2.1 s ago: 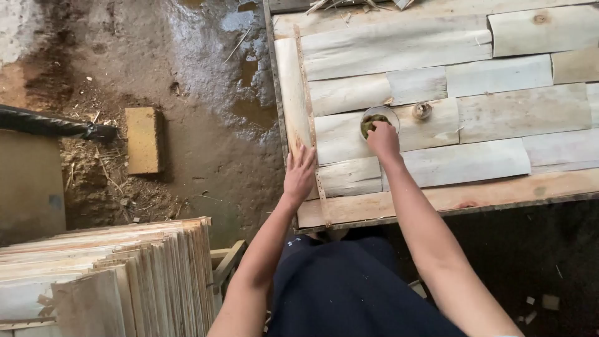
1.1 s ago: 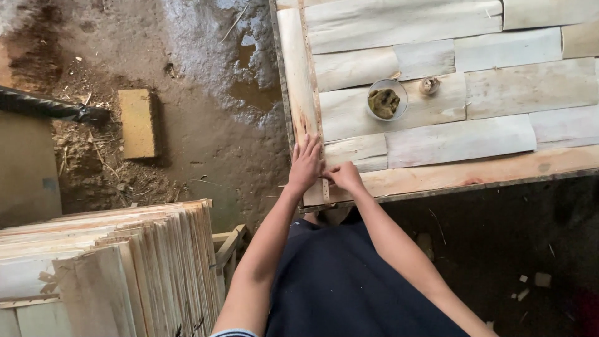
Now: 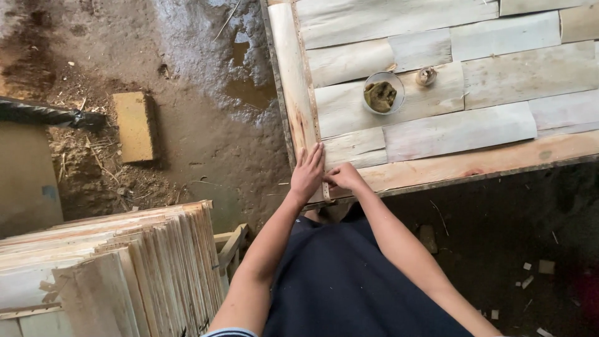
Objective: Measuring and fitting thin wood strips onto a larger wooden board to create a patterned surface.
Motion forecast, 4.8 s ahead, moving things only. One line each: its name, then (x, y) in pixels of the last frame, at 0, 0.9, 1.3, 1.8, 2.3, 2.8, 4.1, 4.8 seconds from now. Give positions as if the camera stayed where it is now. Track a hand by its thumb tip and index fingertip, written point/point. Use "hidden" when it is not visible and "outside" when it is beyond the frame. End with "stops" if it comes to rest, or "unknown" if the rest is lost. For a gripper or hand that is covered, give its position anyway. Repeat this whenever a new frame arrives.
short piece of brown paper tape: (326, 191) (327, 194) (329, 195) (328, 196) hidden hidden (341, 175) (325, 168)
left hand: (320, 168)/(325, 150) (322, 180)/(327, 175) (321, 190)/(330, 178) (315, 190)/(325, 184) (315, 191)/(328, 187) (316, 190)/(329, 187) (338, 180)/(338, 171) (324, 161)/(323, 155)
right hand: (322, 177)/(323, 177) (323, 187)/(324, 186) (330, 186)/(327, 186) (330, 187)/(327, 186) (330, 185)/(326, 188) (329, 184)/(324, 186) (344, 166)/(348, 165) (325, 158)/(328, 155)

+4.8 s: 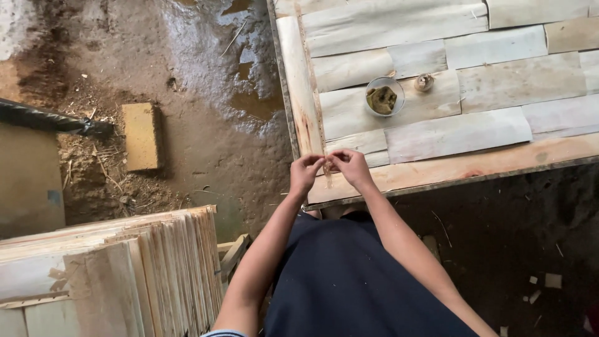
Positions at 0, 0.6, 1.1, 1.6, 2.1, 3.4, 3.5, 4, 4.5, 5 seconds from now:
short piece of brown paper tape: (327, 164) (320, 160) (318, 159) (316, 177) (316, 179) (315, 175) (316, 175) (321, 178) (321, 178) hidden
left hand: (326, 159)/(324, 154) (317, 150)/(304, 142) (312, 150)/(299, 143) (313, 173)/(303, 157) (312, 173)/(304, 160) (306, 190)/(316, 175) (306, 189)/(316, 175) (308, 192)/(320, 179) (312, 190)/(320, 180) (315, 180)/(321, 165)
right hand: (327, 156)/(330, 153) (320, 166)/(323, 165) (328, 168)/(329, 166) (324, 184)/(324, 183) (324, 184)/(322, 184) (333, 191)/(318, 182) (333, 192)/(318, 182) (333, 177)/(321, 164) (329, 150)/(318, 137) (326, 129)/(317, 114)

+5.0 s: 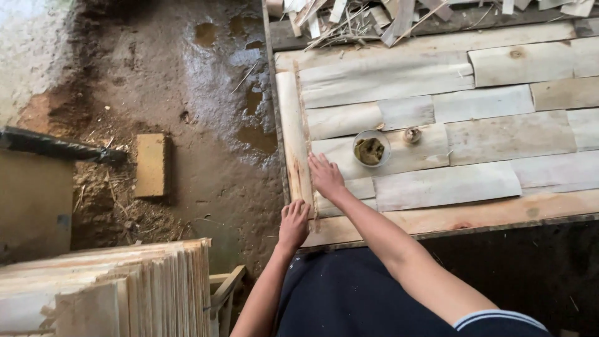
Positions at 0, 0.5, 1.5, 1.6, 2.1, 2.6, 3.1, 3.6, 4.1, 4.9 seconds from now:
small roll of brown paper tape: (413, 136) (413, 136) (412, 136) (411, 136) (413, 134) (409, 136) (409, 136) (409, 136) (409, 136) (396, 129)
left hand: (303, 221)/(309, 207) (309, 186)/(315, 162) (355, 155)/(347, 152) (363, 153)/(353, 152) (361, 159)/(357, 164) (356, 152)/(361, 178) (355, 179)/(353, 201) (343, 183)/(343, 204) (339, 182)/(343, 201) (365, 162)/(360, 149)
right hand: (315, 173)/(308, 158) (326, 167)/(320, 159) (422, 142)/(424, 127) (420, 142)/(420, 129) (416, 132)/(415, 139) (412, 186)/(423, 199) (430, 271)/(425, 277) (405, 278)/(405, 281) (437, 196)/(437, 201) (413, 122)/(405, 124)

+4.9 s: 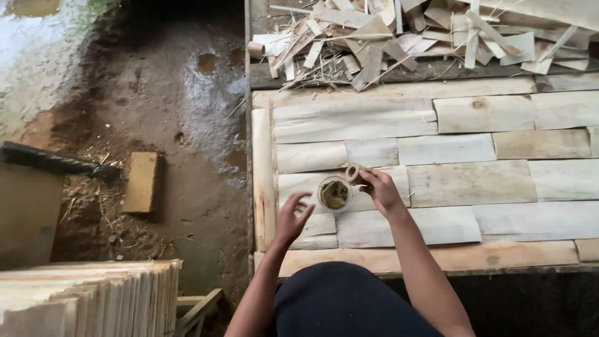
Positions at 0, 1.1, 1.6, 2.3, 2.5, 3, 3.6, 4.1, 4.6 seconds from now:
small roll of brown paper tape: (354, 173) (325, 204) (309, 197) (311, 202) (316, 210) (314, 215) (319, 215) (323, 218) hidden
long strip of perforated brown tape: hidden hidden hidden (322, 202) (321, 207) (326, 203) (340, 196) (347, 195) (348, 191)
left hand: (314, 206)/(311, 192) (323, 225)/(318, 193) (311, 203)/(301, 188) (318, 209)/(315, 194) (322, 212)/(326, 198) (322, 208)/(325, 215) (323, 212)/(324, 224) (324, 215)/(328, 221) (322, 215)/(325, 226)
right hand: (360, 171)/(355, 172) (334, 196)/(332, 203) (320, 205)/(319, 208) (328, 200)/(332, 201) (327, 202)/(335, 203) (336, 194)/(346, 188) (357, 184)/(368, 181) (368, 180)/(379, 177) (374, 172)/(383, 169)

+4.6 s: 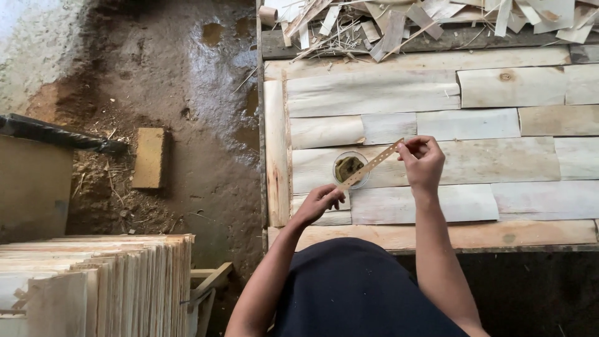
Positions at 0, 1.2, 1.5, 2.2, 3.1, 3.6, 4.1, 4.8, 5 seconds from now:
long strip of perforated brown tape: (371, 165) (352, 164) (347, 174) (349, 174) (456, 170) (394, 176) (360, 174) (329, 187) (325, 181)
left hand: (343, 190)/(344, 200) (337, 185)/(340, 190) (340, 184)/(338, 188) (340, 181)/(347, 181) (421, 156)/(418, 169) (393, 155)/(387, 159) (355, 160)/(343, 144) (306, 160)/(297, 144) (299, 157)/(289, 143)
right hand: (399, 145)/(409, 142) (342, 174)/(345, 171) (335, 181)/(349, 166) (349, 178)/(362, 168) (440, 170)/(459, 162) (386, 193)/(393, 163) (371, 205)/(377, 181) (352, 215)/(355, 207) (352, 204)/(351, 198)

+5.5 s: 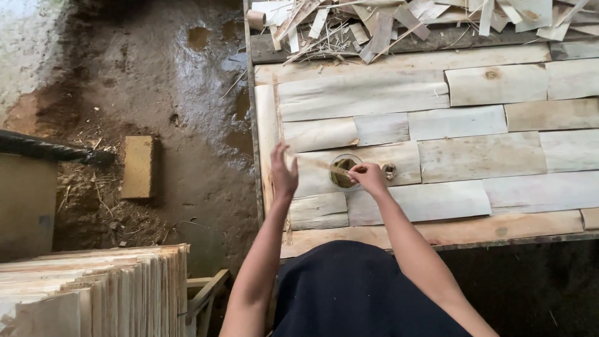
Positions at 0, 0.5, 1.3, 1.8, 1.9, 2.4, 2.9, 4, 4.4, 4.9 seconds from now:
long strip of perforated brown tape: (322, 165) (324, 156) (321, 166) (317, 172) (318, 170) (318, 170) (317, 171) (363, 178) (407, 152) (358, 177)
left hand: (297, 158)/(290, 145) (341, 191)/(343, 192) (326, 175)/(318, 167) (350, 201)/(349, 177) (349, 202)/(348, 177) (349, 204)/(344, 174) (351, 203)/(348, 174) (349, 198)/(346, 173) (356, 204)/(355, 172) (336, 178)/(339, 162)
right hand: (349, 174)/(349, 171) (352, 166)/(352, 161) (349, 175)/(353, 167) (350, 174)/(353, 172) (350, 176)/(353, 172) (350, 176)/(348, 187) (352, 178)/(348, 180) (380, 177)/(382, 176) (424, 156)/(423, 155) (371, 171)/(378, 173)

